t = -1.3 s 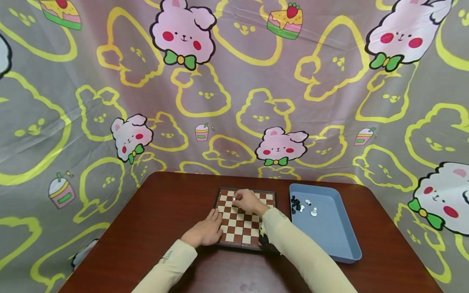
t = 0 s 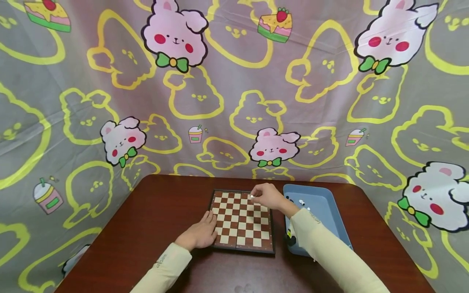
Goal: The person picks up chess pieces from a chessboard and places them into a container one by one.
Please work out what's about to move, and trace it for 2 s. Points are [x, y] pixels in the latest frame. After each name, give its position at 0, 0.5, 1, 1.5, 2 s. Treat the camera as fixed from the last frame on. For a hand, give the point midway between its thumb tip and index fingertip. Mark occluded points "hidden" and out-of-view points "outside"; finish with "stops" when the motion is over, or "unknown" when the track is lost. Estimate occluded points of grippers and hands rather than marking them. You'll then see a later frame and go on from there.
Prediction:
white chess piece: [252, 196] [267, 193] [288, 195] [298, 200] [299, 209]
right hand: [250, 199] [266, 197] [287, 198] [297, 203] unknown

